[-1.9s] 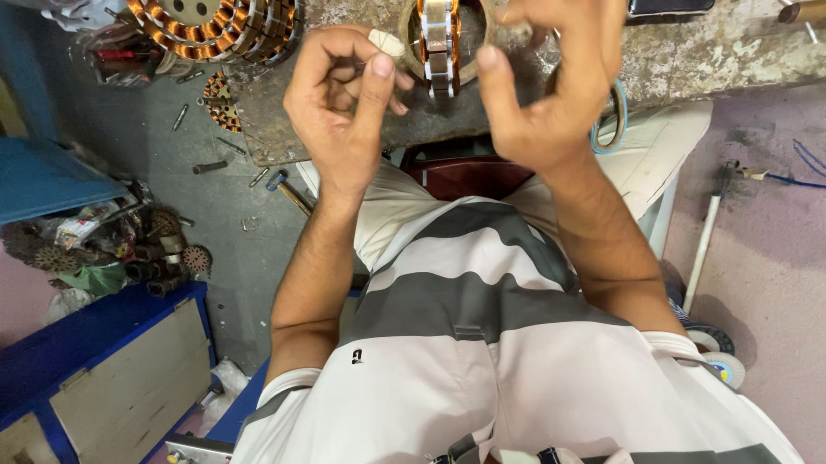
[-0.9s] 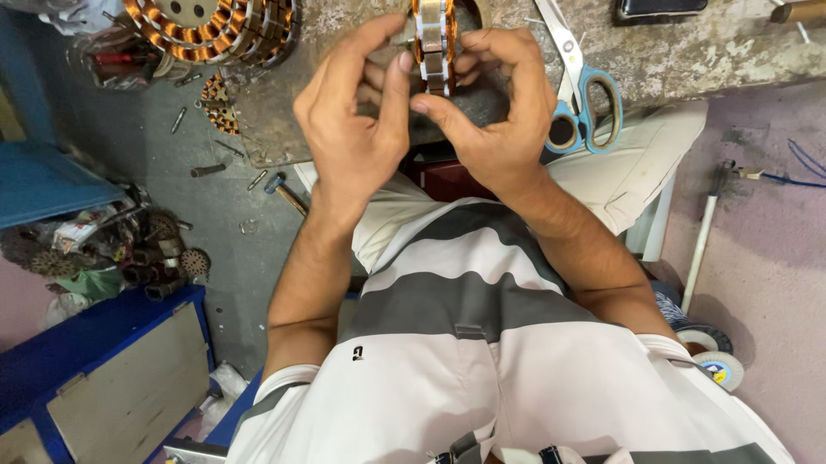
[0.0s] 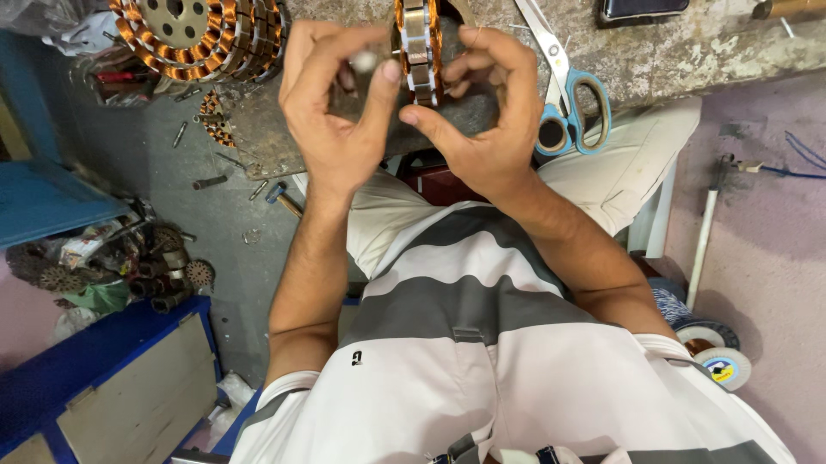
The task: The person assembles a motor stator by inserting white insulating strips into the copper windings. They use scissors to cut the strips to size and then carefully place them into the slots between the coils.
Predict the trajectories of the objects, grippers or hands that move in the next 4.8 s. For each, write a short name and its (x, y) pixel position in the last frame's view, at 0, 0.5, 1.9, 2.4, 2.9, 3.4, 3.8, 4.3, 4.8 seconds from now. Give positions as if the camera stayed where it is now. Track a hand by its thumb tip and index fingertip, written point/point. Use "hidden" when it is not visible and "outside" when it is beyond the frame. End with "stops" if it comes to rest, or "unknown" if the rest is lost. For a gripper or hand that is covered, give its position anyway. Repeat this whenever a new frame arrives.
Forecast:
copper-wound motor stator: (418, 46) (435, 46) (402, 20) (414, 26) (410, 29) (416, 39) (410, 47) (382, 33) (384, 26)
white insulating strip: hidden hidden (437, 19) (444, 26) (431, 23) (392, 42) (383, 50) hidden hidden
left hand: (390, 59)/(375, 31) (356, 72)/(349, 60) (443, 97)/outside (450, 95)/outside (448, 92)/outside (439, 89)/outside (426, 102)/outside (427, 94)/outside (435, 90)/(380, 13)
right hand: (402, 114)/(471, 33) (452, 123)/(519, 69) (459, 25)/(468, 17) (471, 25)/(476, 15) (437, 16)/(443, 7) (438, 30)/(440, 20) (454, 53)/(460, 37) (503, 117)/(503, 101) (533, 65)/(533, 63)

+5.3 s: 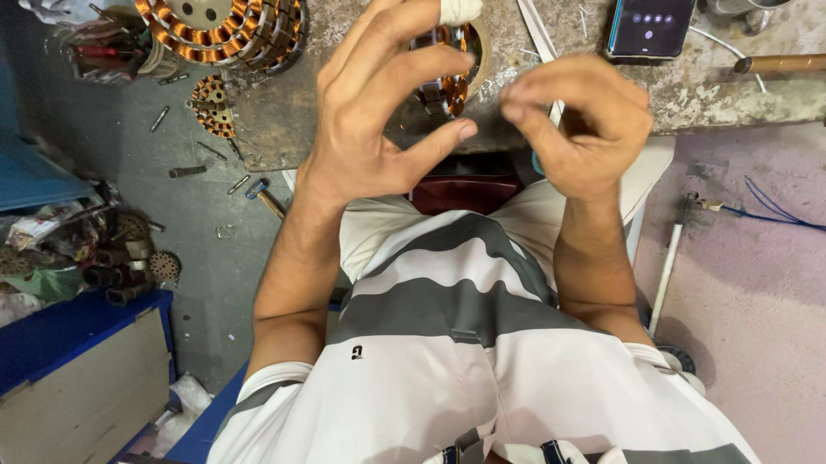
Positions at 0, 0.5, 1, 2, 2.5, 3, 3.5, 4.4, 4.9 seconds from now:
left hand: (475, 123)/(456, 61) (480, 122)/(468, 92) (466, 102)/(457, 76) (434, 107)/(428, 55) (420, 114)/(418, 55) (410, 65)/(401, 44) (415, 67)/(402, 51) stops
right hand: (504, 107)/(518, 95) (498, 100)/(526, 80) (493, 86)/(507, 79) (488, 51)/(499, 51) stops

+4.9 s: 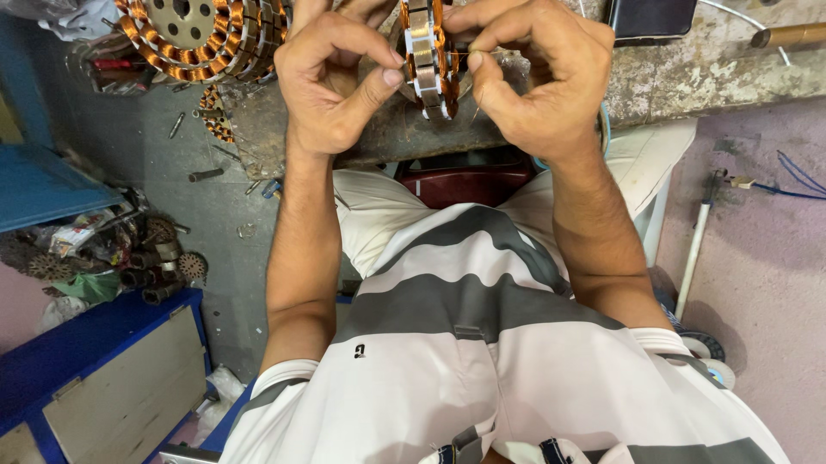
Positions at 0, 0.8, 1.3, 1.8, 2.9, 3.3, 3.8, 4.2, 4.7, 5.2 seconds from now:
copper-wound motor stator: (429, 57) (424, 54) (427, 53) (432, 56) (453, 59) (457, 58) (451, 63) stops
left hand: (402, 69)/(390, 53) (400, 59)/(391, 42) (407, 63)/(398, 50) (408, 64)/(404, 49) (378, 55)/(368, 66) (382, 71)/(361, 44) (407, 59)/(407, 47) (417, 57)/(412, 56) (415, 60)/(412, 57) (416, 64)/(406, 49)
right hand: (476, 49)/(481, 42) (470, 45)/(473, 32) (468, 43)/(474, 35) (474, 44)/(480, 31) (507, 51)/(445, 23) (510, 40)/(453, 19) (494, 39)/(446, 20) (499, 34)/(454, 14) (497, 39)/(448, 16) (488, 40)/(447, 16)

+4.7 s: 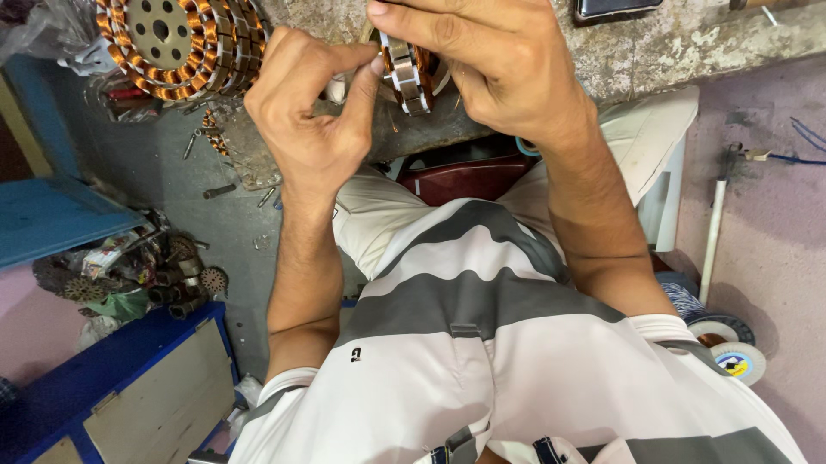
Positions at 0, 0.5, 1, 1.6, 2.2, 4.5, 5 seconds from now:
copper-wound motor stator: (407, 59) (407, 60) (401, 49) (412, 52) (399, 49) (365, 68) (365, 59)
white insulating strip: (381, 54) (381, 54) (386, 62) (391, 72) hidden hidden hidden
left hand: (376, 58)/(370, 55) (376, 61)/(362, 47) (411, 107)/(396, 73) (393, 85)/(369, 82) (385, 84)/(371, 64) (433, 149)/(357, 66) (422, 146)/(366, 35)
right hand: (452, 29)/(391, 11) (442, 31)/(390, 10) (451, 43)/(440, 19) (438, 70)/(440, 57) (448, 62)/(454, 66) unknown

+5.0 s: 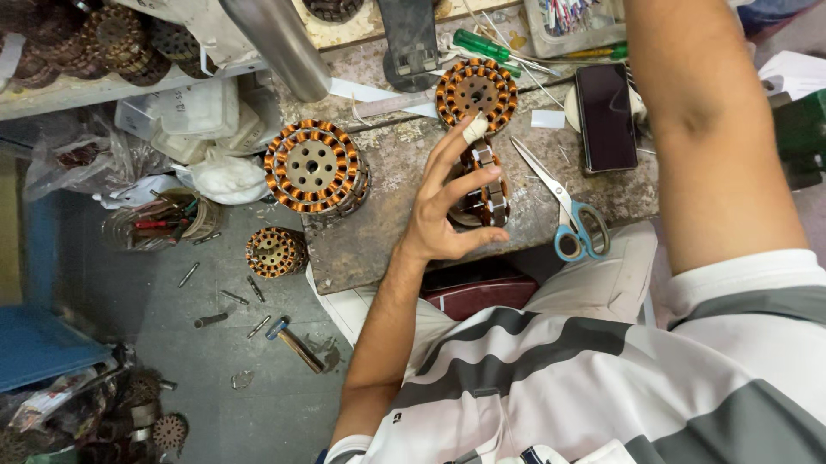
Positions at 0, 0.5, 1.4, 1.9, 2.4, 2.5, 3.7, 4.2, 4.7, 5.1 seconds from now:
copper-wound motor stator: (485, 184) (505, 176) (510, 171) (510, 170) (509, 174) (511, 175) (515, 168) (524, 170) stops
left hand: (512, 239)/(497, 171) (510, 214)/(505, 161) (489, 184)/(495, 153) (499, 187)/(497, 152) (500, 190)/(500, 152) (502, 192)/(501, 152) (538, 231)/(544, 200) (556, 232)/(540, 211) (549, 226)/(537, 213) (537, 217)/(522, 207)

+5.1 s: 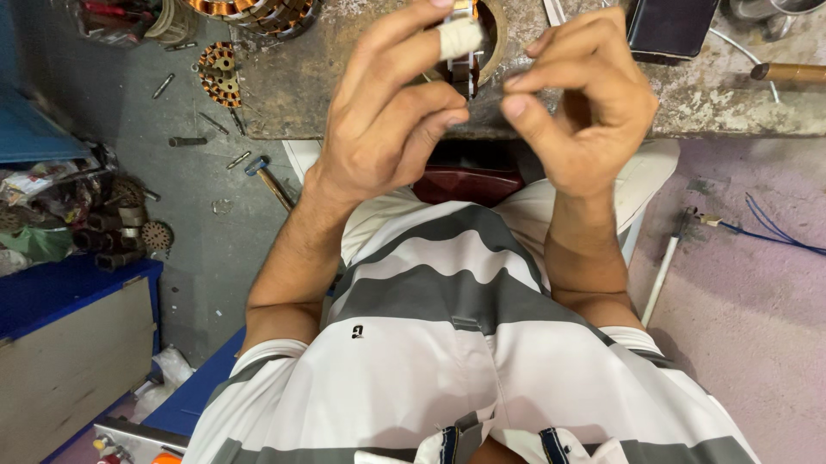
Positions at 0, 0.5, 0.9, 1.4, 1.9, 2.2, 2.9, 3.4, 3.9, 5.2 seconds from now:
left hand: (471, 113)/(448, 92) (440, 77)/(415, 37) (440, 71)/(415, 46) (449, 71)/(420, 39) (449, 73)/(411, 50) (453, 77)/(410, 53) (437, 79)/(416, 67) (363, 75)/(362, 71) (415, 77)/(407, 44) (456, 119)/(453, 46)
right hand: (501, 97)/(517, 79) (532, 45)/(543, 40) (526, 45)/(538, 40) (490, 56)/(505, 45) (502, 53)/(513, 39) (494, 71)/(527, 30) (485, 51)/(455, 32) (493, 53)/(466, 33) (508, 44)/(464, 26) unknown

